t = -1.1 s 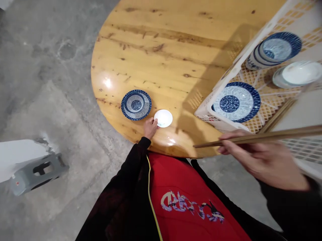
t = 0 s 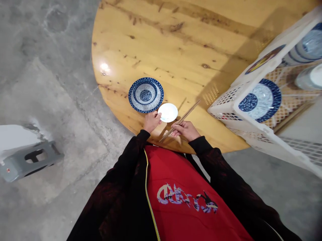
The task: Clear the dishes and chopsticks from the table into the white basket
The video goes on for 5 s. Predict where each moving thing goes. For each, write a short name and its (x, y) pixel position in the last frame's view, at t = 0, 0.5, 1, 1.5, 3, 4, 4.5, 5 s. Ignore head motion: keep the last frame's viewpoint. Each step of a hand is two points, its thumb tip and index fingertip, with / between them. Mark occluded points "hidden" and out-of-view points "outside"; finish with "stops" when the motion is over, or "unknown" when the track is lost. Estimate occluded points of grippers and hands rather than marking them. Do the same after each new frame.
pair of wooden chopsticks: (180, 121) (180, 122) (180, 122) (173, 120) (167, 115) (165, 118) (167, 115) (169, 111)
left hand: (161, 114)/(159, 120) (161, 116)/(159, 121) (154, 123)/(153, 130) (160, 137)/(160, 144) (159, 130)/(158, 134) (147, 122)/(154, 130) (151, 122)/(156, 128) (161, 127)/(158, 126)
right hand: (168, 126)/(172, 127) (168, 127)/(172, 128) (168, 127)/(171, 128) (163, 128)/(165, 129) (169, 120)/(170, 124) (179, 119)/(177, 123) (178, 118)/(177, 123) (176, 118)/(176, 123)

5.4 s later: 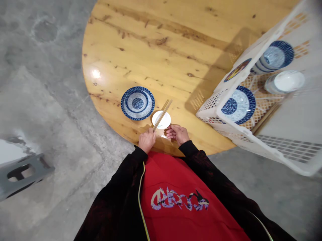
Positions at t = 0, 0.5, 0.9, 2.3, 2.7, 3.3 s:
pair of wooden chopsticks: (161, 117) (158, 116) (159, 118) (158, 123) stops
blue and white patterned plate: (234, 106) (234, 106) (234, 106) (247, 101) outside (187, 163)
left hand: (155, 132)/(153, 134) (154, 130)/(151, 131) (159, 125)/(157, 121) unknown
right hand: (168, 125)/(169, 128) (169, 125)/(168, 128) (232, 128)/(220, 133) (270, 107)/(277, 115) unknown

